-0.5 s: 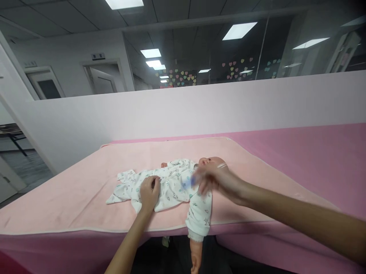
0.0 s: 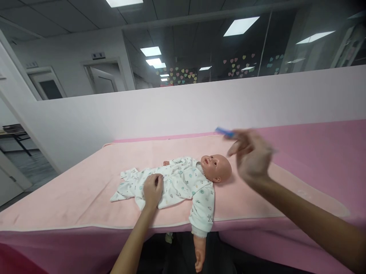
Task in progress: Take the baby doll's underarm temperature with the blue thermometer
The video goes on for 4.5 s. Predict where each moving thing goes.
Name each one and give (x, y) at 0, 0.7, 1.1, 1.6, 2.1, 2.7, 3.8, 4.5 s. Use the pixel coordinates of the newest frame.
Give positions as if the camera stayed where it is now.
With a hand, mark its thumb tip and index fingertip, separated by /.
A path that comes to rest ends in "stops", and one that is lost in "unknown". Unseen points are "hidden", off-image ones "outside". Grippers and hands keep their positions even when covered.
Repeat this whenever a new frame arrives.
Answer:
blue-capped glass thermometer: (243, 139) (202, 170) (212, 183) (233, 161) (221, 160) (244, 144) (209, 193) hidden
right hand: (228, 142)/(223, 145) (200, 161)/(200, 165) (208, 163)/(206, 169) (208, 180)/(207, 187) (201, 171)/(198, 183) (204, 174)/(200, 186) (203, 184)/(204, 203) unknown

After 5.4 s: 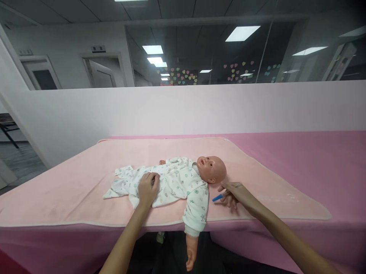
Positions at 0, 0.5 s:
right hand: (221, 182)/(220, 192) (224, 180)/(234, 189)

